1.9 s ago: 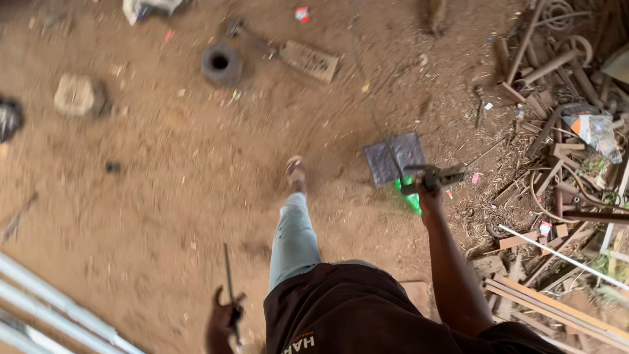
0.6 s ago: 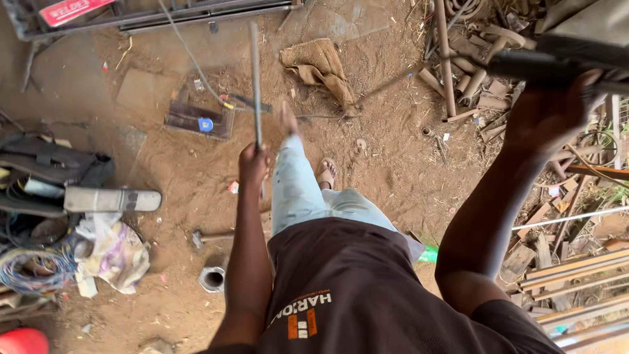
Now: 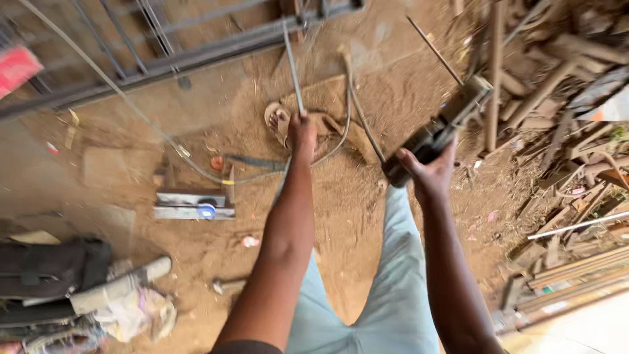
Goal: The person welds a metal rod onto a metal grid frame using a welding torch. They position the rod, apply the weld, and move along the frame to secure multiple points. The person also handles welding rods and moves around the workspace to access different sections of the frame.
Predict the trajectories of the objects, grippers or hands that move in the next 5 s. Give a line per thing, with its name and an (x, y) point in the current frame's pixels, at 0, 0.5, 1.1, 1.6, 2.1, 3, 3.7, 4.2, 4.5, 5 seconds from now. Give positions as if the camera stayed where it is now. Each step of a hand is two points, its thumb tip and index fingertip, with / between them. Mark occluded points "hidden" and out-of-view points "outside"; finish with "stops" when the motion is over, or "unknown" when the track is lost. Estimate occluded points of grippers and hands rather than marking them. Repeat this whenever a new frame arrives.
black welding electrode holder: (440, 130) (376, 51) (348, 27) (342, 25) (344, 28) (342, 23) (341, 30) (344, 26) (342, 12) (343, 12)
thin grey metal rod: (295, 77) (293, 54) (289, 49) (287, 50) (288, 51) (287, 46) (289, 48) (288, 42) (286, 23) (286, 22)
left hand: (304, 106)/(303, 109) (304, 75)/(299, 74) (300, 78)/(292, 76) (300, 79)/(291, 76) (300, 81)/(294, 78) (302, 79)/(295, 77) (301, 75)/(292, 75) (301, 76)/(295, 77) stops
right hand: (404, 149)/(447, 115) (357, 63)/(385, 42) (332, 32)/(351, 15) (326, 23)/(348, 5) (330, 27)/(349, 10) (330, 20)/(346, 6) (337, 22)/(348, 13) (332, 26)/(349, 9) (327, 29)/(342, 9) (328, 28)/(341, 12)

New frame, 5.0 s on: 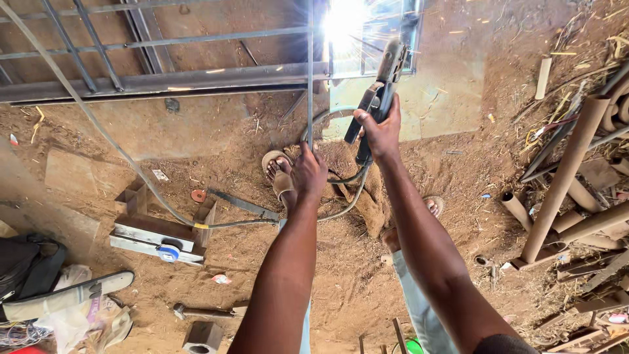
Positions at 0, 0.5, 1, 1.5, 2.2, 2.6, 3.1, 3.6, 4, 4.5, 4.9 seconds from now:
black welding electrode holder: (381, 94) (381, 93) (401, 96) (404, 99) (406, 99) (404, 98) (403, 97) (403, 97) (409, 96) (359, 83) (351, 72)
thin grey metal rod: (311, 79) (309, 78) (307, 81) (307, 84) (306, 86) (307, 87) (306, 89) (306, 90) (309, 99) (300, 103) (308, 80)
left hand: (315, 150)/(305, 147) (315, 150)/(306, 148) (313, 150)/(303, 146) (312, 151)/(301, 145) (311, 150)/(301, 145) (310, 151)/(301, 145) (309, 148)/(304, 148) (309, 150)/(303, 149) (312, 148)/(301, 142) (306, 170)/(304, 164) (314, 125)/(306, 122)
right hand: (356, 111)/(379, 92) (356, 109)/(382, 89) (371, 113)/(406, 93) (378, 110)/(406, 90) (383, 109)/(407, 91) (383, 109)/(411, 89) (385, 109)/(411, 89) (382, 105)/(409, 86) (369, 121)/(416, 93) (364, 106)/(375, 81) (357, 93)/(370, 60)

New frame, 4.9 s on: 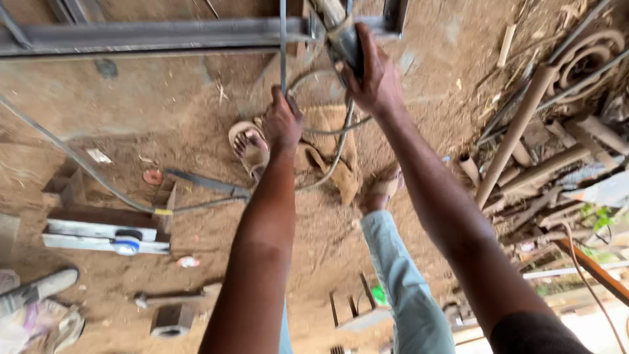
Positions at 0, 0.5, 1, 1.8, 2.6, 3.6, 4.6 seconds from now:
black welding electrode holder: (341, 33) (335, 20) (327, 21) (328, 23) (329, 28) (306, 37) (308, 39)
thin grey metal rod: (283, 39) (284, 37) (284, 43) (285, 46) (285, 48) (287, 52) (288, 55)
right hand: (346, 58)/(364, 20) (336, 45)/(354, 6) (326, 44)/(348, 6) (324, 40)/(345, 7) (324, 39)/(343, 13) (297, 44)/(310, 13) (296, 39)/(309, 23)

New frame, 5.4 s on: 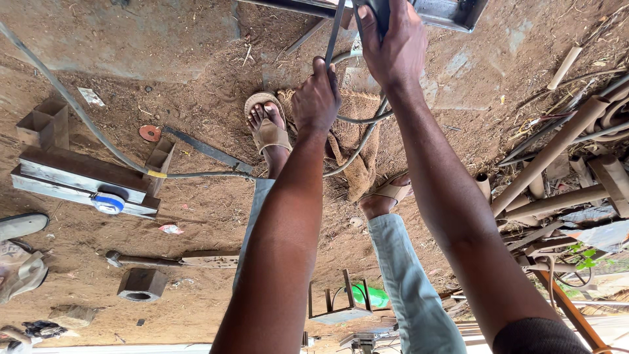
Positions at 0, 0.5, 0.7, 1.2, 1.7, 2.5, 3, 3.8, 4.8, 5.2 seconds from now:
black welding electrode holder: (375, 10) (381, 10) (390, 12) outside outside outside outside outside outside outside
thin grey metal rod: (336, 26) (337, 27) (337, 27) (336, 29) outside outside outside outside stops
left hand: (328, 67)/(320, 68) (329, 69)/(321, 67) (328, 70)/(323, 72) (318, 123)/(315, 122) (337, 51)/(328, 48) (326, 47)/(315, 40) (342, 39)/(327, 36) (336, 42)/(324, 39) (341, 39)/(332, 48) (338, 40)/(327, 44)
right hand: (361, 6)/outside (368, 6)/outside (374, 21)/outside (513, 22)/outside outside outside outside outside outside outside

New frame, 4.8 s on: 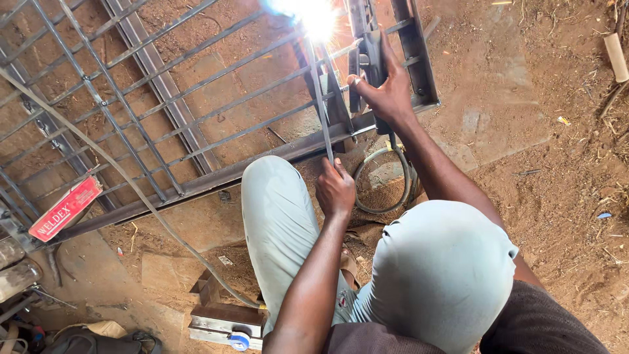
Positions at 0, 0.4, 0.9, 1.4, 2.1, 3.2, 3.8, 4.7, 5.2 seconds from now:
black welding electrode holder: (371, 57) (369, 58) (409, 48) (398, 51) (400, 49) (399, 47) (430, 14) (343, 33) (333, 16)
thin grey metal rod: (321, 104) (320, 105) (319, 101) (318, 99) (320, 98) (320, 98) (323, 110) (305, 69) (304, 65)
left hand: (336, 160)/(336, 167) (336, 161)/(333, 166) (337, 161)/(333, 163) (336, 161)/(329, 163) (337, 160)/(335, 166) (338, 159)/(334, 166) (343, 169)/(344, 174) (329, 128)/(329, 132) (325, 124)/(327, 133)
right hand: (351, 81)/(385, 31) (348, 83)/(386, 32) (380, 69)/(430, 23) (372, 71)/(415, 28) (375, 71)/(415, 27) (374, 67)/(416, 22) (409, 44)/outside (366, 53)/(370, 23) (350, 36)/(354, 6)

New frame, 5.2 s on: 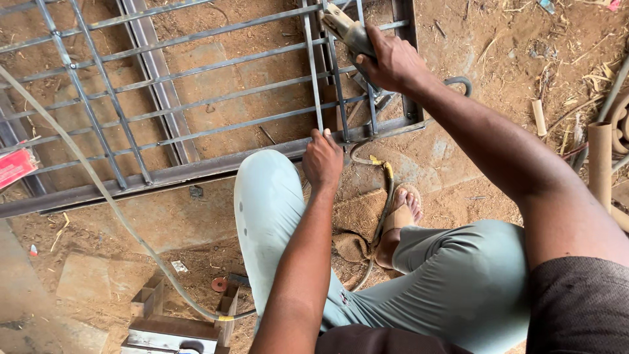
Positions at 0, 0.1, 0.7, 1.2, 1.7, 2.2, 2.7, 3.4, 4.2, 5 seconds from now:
black welding electrode holder: (352, 35) (353, 38) (352, 33) (352, 32) (352, 33) (352, 32) (352, 32) (326, 44) (324, 39) (326, 38)
right hand: (364, 56)/(370, 32) (365, 59)/(373, 34) (364, 55)/(372, 36) (363, 55)/(371, 29) (360, 54)/(371, 34) (359, 52)/(372, 33) (361, 53)/(372, 35) (342, 72)/(346, 36) (337, 58)/(342, 37) (338, 58)/(345, 39)

